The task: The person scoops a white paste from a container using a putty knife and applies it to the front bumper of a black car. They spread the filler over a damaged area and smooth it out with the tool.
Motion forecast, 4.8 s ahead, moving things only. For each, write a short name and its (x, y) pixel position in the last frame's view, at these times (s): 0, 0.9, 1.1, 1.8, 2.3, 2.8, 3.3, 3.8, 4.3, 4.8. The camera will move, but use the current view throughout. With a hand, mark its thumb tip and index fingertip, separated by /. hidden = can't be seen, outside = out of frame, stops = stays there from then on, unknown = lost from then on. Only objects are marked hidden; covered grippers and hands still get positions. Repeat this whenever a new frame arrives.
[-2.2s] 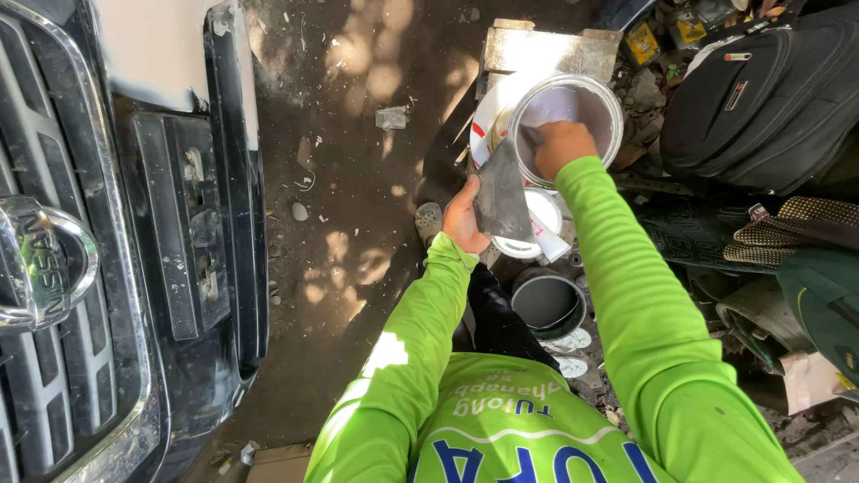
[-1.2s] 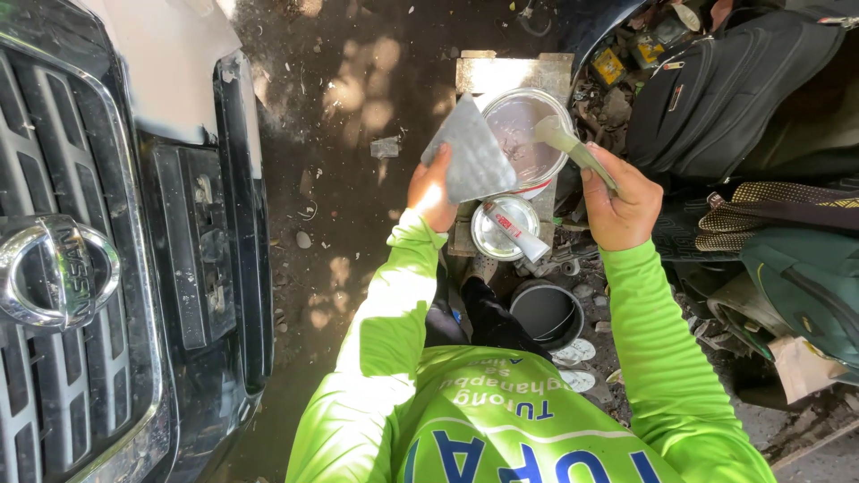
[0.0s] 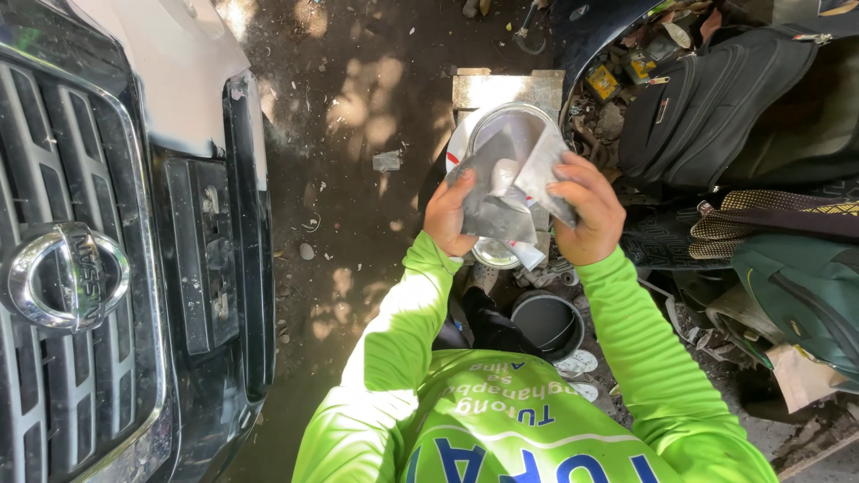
large metal putty scraper: (491, 192) (484, 178) (474, 185) (498, 253) (476, 244) (423, 241) (418, 235) (424, 236) (435, 239) (443, 263)
metal putty spreader: (548, 174) (549, 210) (573, 198) (551, 171) (476, 177) (414, 181) (409, 176) (414, 178) (419, 179) (433, 198)
white and red hardener tube: (526, 254) (526, 254) (526, 254) hidden hidden (504, 227) (544, 211) (600, 123) (582, 127) (491, 212)
round metal can lid: (498, 250) (498, 250) (498, 250) (498, 250) (498, 250) (498, 250) (499, 234) (516, 144) stops
left hand: (467, 172)/(483, 160) (444, 174)/(454, 154) (424, 173)/(441, 150) (471, 220)/(486, 205) (443, 224)/(459, 214) (392, 233)/(404, 226) (387, 228)/(399, 223) (391, 228)/(404, 216) (398, 229)/(411, 217) (411, 245)/(428, 229)
right hand: (553, 197)/(553, 184) (554, 227)/(547, 194) (579, 213)/(570, 182) (573, 184)/(569, 162) (517, 205)/(512, 180) (508, 240)/(518, 215) (535, 228)/(553, 217) (572, 147)/(597, 129) (560, 137)/(580, 120) (491, 226)/(484, 202)

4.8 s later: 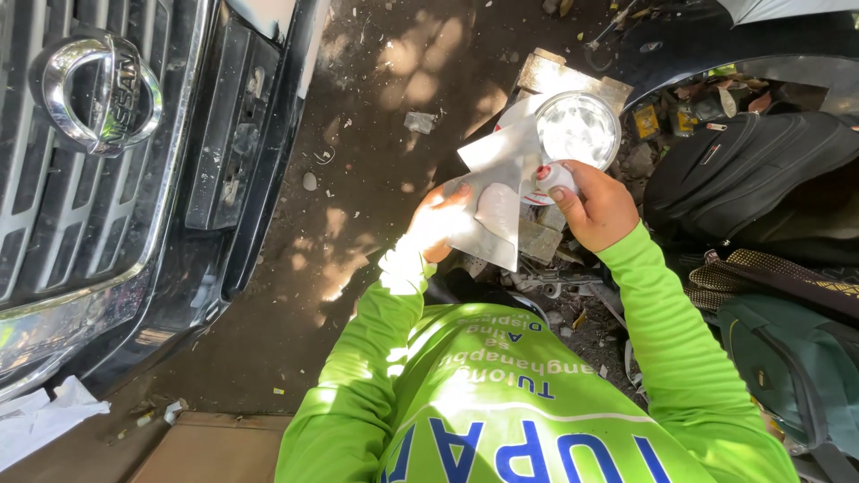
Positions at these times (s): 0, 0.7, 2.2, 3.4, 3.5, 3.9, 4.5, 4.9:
large metal putty scraper: (486, 215) (483, 227) (475, 213) (265, 182) (261, 183) (226, 167) (238, 173) (221, 180)
metal putty spreader: (501, 149) (500, 159) (551, 151) (311, 199) (303, 186) (237, 211) (215, 203) (225, 186)
white and red hardener tube: (556, 178) (543, 192) hidden (559, 160) stops
left hand: (465, 187)/(480, 179) (467, 203)/(485, 190) (438, 198)/(454, 183) (215, 176)/(234, 153) (212, 175)/(232, 156) (198, 173)/(217, 150) (200, 174)/(218, 150) (198, 194)/(197, 163)
right hand: (556, 189)/(555, 166) (543, 203)/(548, 181) (598, 145)/(553, 121) (328, 238)/(304, 203) (317, 236)/(291, 197) (253, 263)/(221, 229) (237, 254)/(208, 211) (244, 234)/(209, 197)

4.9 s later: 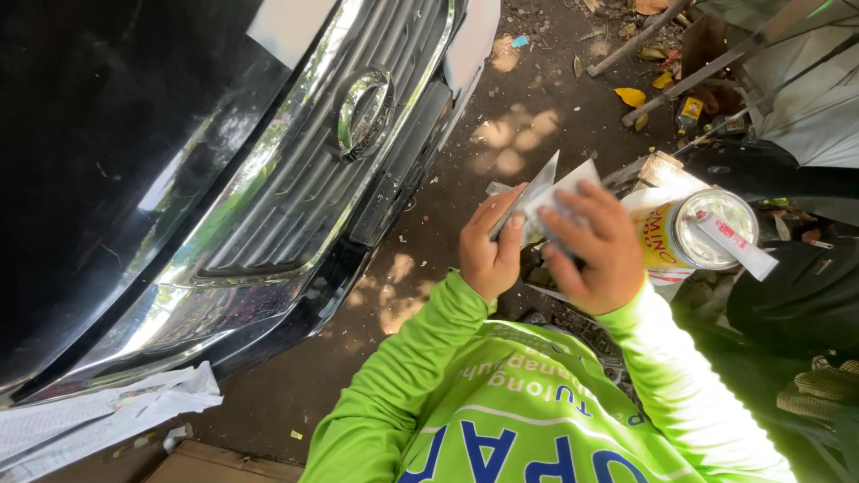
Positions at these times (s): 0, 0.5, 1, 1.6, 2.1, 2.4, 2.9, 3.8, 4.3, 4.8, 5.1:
large metal putty scraper: (532, 200) (501, 201) (485, 181) (478, 194) (487, 172) (487, 176) (500, 169) (507, 177) (481, 186) (486, 181) (492, 186)
metal putty spreader: (564, 204) (548, 222) (531, 206) (545, 200) (519, 206) (558, 193) (552, 197) (530, 206) (564, 188) (531, 202) (529, 204)
left hand: (507, 208)/(509, 183) (474, 187)/(486, 169) (465, 188)/(467, 170) (444, 180)/(462, 165) (471, 184)/(473, 157) (447, 160)/(458, 147) (485, 172)/(487, 156) (489, 194)/(495, 167) (448, 171)/(463, 155) (467, 184)/(467, 166) (464, 176)/(478, 164)
right hand: (553, 247)/(549, 210) (552, 267)/(542, 235) (524, 260)/(511, 229) (546, 241)/(536, 207) (522, 255)/(508, 225) (561, 229)/(552, 194) (539, 246)/(531, 210) (522, 262)/(510, 229) (555, 234)/(547, 198) (521, 258)/(507, 221) (531, 255)/(521, 215)

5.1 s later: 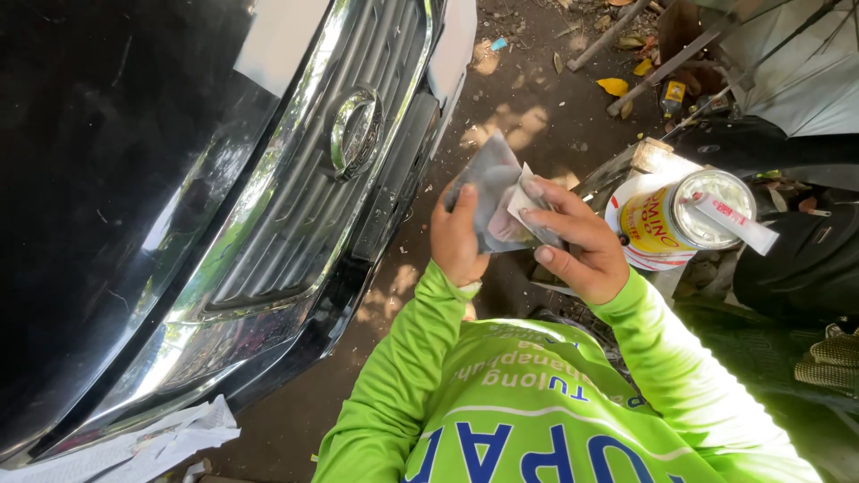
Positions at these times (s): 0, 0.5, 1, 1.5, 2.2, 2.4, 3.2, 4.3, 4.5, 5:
large metal putty scraper: (493, 192) (492, 184) (470, 190) (479, 175) (493, 190) (480, 188) (469, 201) (473, 176) (472, 181) (494, 190)
metal putty spreader: (533, 207) (523, 212) (547, 190) (521, 206) (521, 221) (530, 224) (531, 199) (535, 183) (531, 195) (533, 201)
left hand: (465, 185)/(477, 171) (472, 200)/(472, 175) (441, 184)/(450, 168) (460, 192)/(459, 173) (471, 208)/(472, 184) (457, 197)/(457, 177) (432, 196)/(441, 179) (457, 178)/(453, 158) (457, 181)/(456, 158) (470, 187)/(473, 168)
right hand: (540, 257)/(526, 219) (521, 262)/(507, 235) (538, 248)/(524, 210) (527, 264)/(508, 234) (519, 279)/(499, 248) (534, 281)/(517, 251) (546, 249)/(528, 215) (527, 239)/(511, 209) (529, 246)/(510, 217) (541, 248)/(526, 213)

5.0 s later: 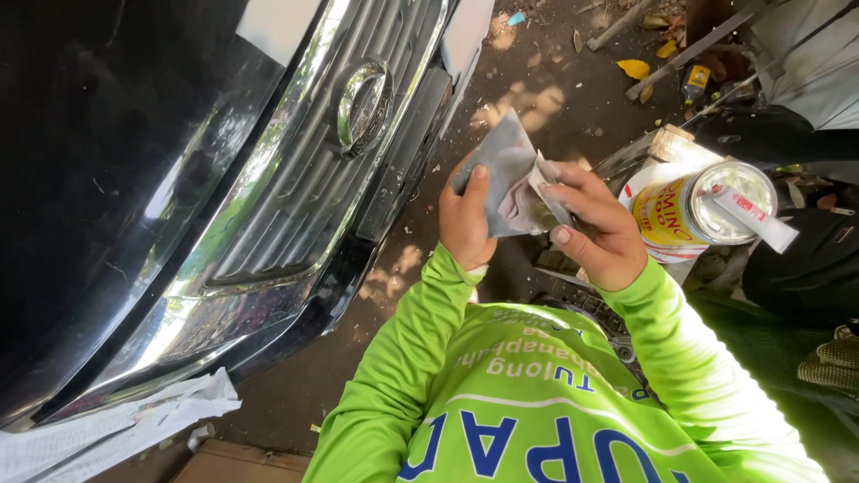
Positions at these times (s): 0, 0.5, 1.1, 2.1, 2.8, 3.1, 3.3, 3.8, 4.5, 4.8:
large metal putty scraper: (506, 174) (510, 175) (489, 170) (506, 187) (480, 175) (499, 179) (521, 167) (517, 148) (569, 93) (551, 73)
metal putty spreader: (548, 189) (546, 209) (570, 182) (548, 205) (539, 222) (574, 197) (567, 184) (593, 145) (630, 79) (624, 62)
left hand: (481, 170)/(485, 150) (494, 190)/(493, 160) (464, 185)/(462, 162) (476, 183)/(478, 160) (466, 192)/(465, 164) (463, 166)/(479, 148) (493, 178)/(492, 155) (482, 136)/(494, 116) (538, 85)/(540, 71) (529, 92)/(523, 74)
right hand: (553, 239)/(540, 201) (539, 262)/(520, 232) (552, 251)/(539, 215) (553, 262)/(544, 227) (541, 275)/(520, 245) (583, 247)/(574, 210) (555, 247)/(549, 209) (609, 192)/(593, 158) (642, 131)/(631, 92) (613, 133)/(605, 93)

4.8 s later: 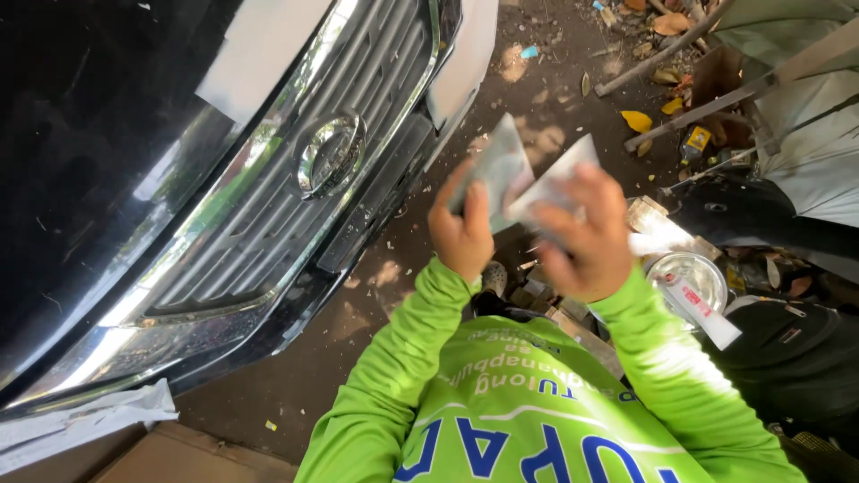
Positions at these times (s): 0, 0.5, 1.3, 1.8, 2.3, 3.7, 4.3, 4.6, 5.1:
large metal putty scraper: (495, 172) (467, 212) (427, 245) (462, 196) (468, 193) (476, 210) (475, 213) (474, 211) (475, 192)
metal putty spreader: (556, 184) (538, 221) (493, 281) (485, 229) (551, 187) (480, 98) stops
left hand: (470, 188)/(471, 166) (434, 201)/(446, 181) (388, 234)/(402, 210) (433, 210)/(441, 183) (435, 182)/(453, 174) (458, 198)/(467, 195) (455, 200)/(465, 198) (455, 198)/(467, 197) (459, 180)/(470, 179)
right hand: (541, 244)/(532, 211) (544, 267)/(530, 235) (503, 318)/(495, 284) (485, 269)/(482, 232) (578, 192)/(559, 173) (479, 119)/(479, 97) (480, 116)/(478, 91) stops

